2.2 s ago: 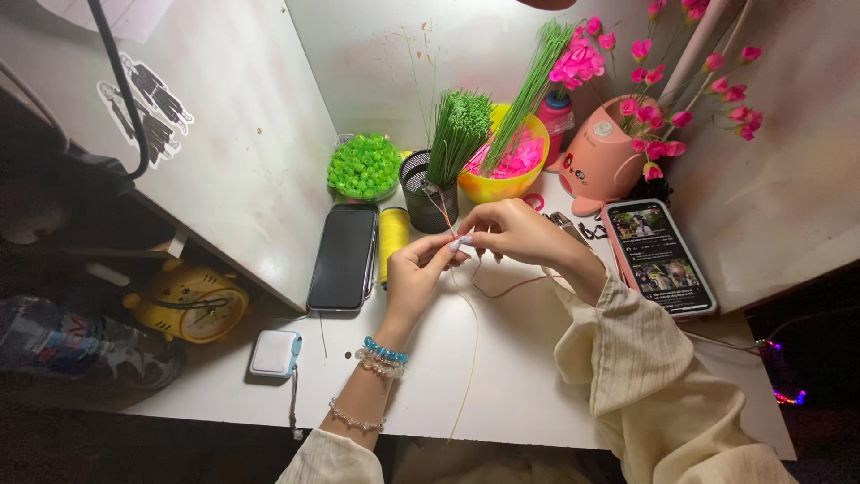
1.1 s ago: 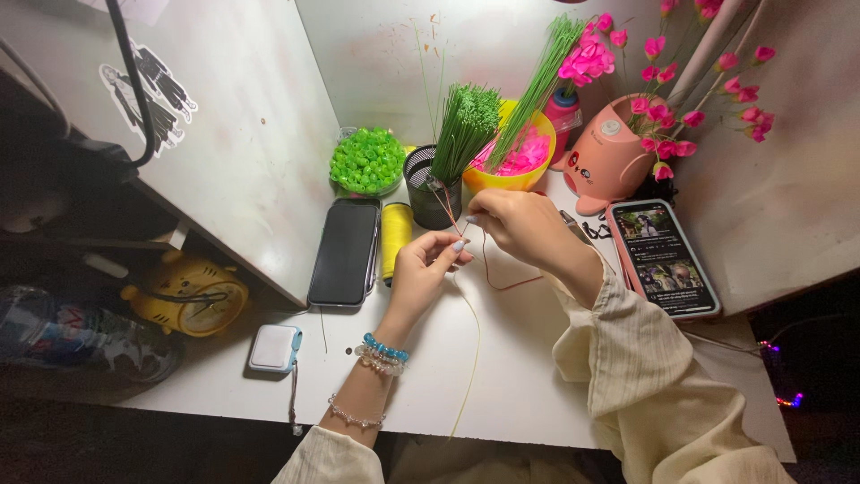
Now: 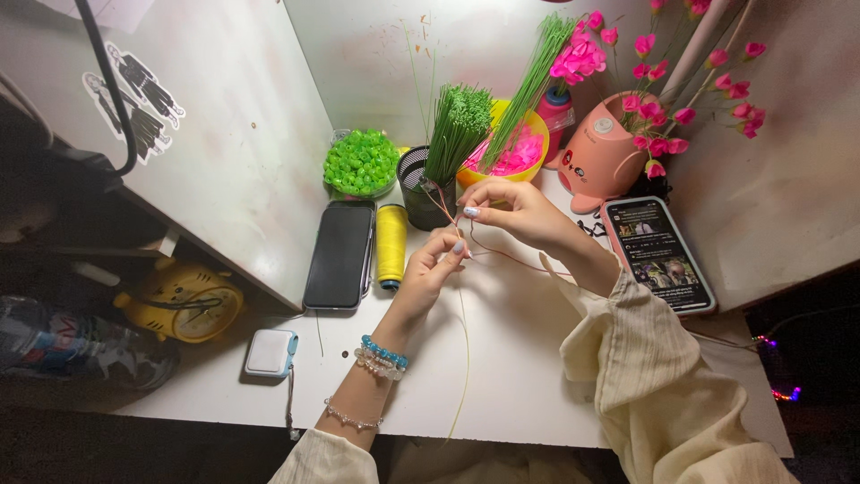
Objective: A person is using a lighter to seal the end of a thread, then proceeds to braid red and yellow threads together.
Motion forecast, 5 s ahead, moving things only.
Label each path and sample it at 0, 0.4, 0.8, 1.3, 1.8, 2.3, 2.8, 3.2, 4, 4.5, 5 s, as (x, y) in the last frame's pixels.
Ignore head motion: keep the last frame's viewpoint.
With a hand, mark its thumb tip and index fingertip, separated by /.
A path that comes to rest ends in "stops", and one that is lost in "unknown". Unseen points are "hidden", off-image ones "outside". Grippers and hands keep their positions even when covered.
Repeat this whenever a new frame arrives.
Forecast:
red thread: (500, 254) (503, 262) (501, 280) (499, 281) (492, 285) (495, 279) (507, 281) (504, 282) (512, 283) stops
yellow thread: (466, 329) (467, 335) (446, 338) (453, 332) (440, 334) (450, 344) stops
left hand: (459, 244)/(466, 256) (462, 243)/(470, 254) (452, 241)/(458, 254) (457, 239)/(461, 242) (437, 233)/(446, 241) (463, 251)/(458, 255) (460, 253)/(451, 267) (479, 260)/(465, 266) (475, 267)/(469, 273) (476, 267)/(467, 275) (472, 265)/(459, 275)
right hand: (469, 214)/(466, 214) (465, 217)/(460, 217) (474, 205)/(465, 212) (476, 201)/(474, 223) (482, 230)/(466, 234) (463, 230)/(438, 214) (457, 249)/(441, 247) (458, 250)/(453, 256) (459, 256)/(465, 260) (457, 257)/(464, 261) (457, 251)/(463, 253)

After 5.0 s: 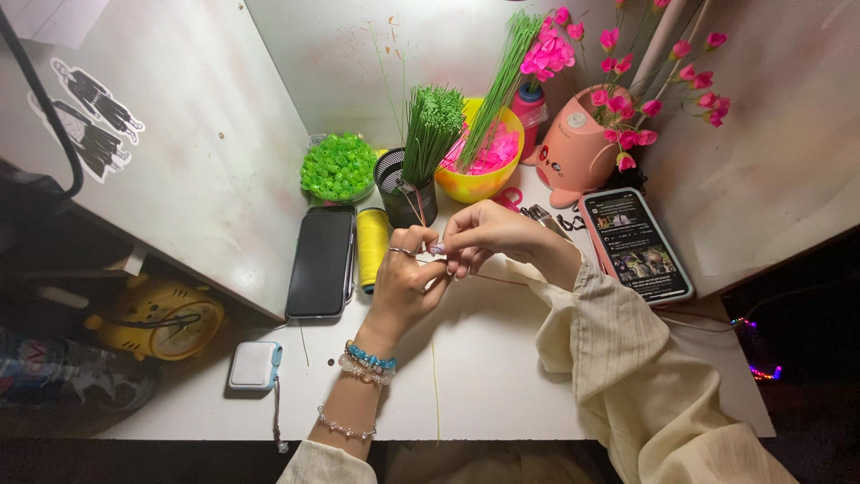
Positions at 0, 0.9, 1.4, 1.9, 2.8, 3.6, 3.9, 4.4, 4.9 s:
red thread: (494, 278) (525, 249) (554, 269) (581, 316) (496, 309) (530, 315) (534, 312) (550, 336) (548, 335)
yellow thread: (434, 347) (431, 352) (430, 353) (434, 357) (462, 359) (447, 350) (444, 348) (444, 348) (454, 326)
left hand: (454, 266)/(441, 277) (455, 263)/(441, 274) (453, 263)/(444, 271) (458, 270)/(449, 275) (474, 407)/(464, 418) unknown
right hand: (438, 253)/(444, 255) (623, 233)/(623, 247) unknown

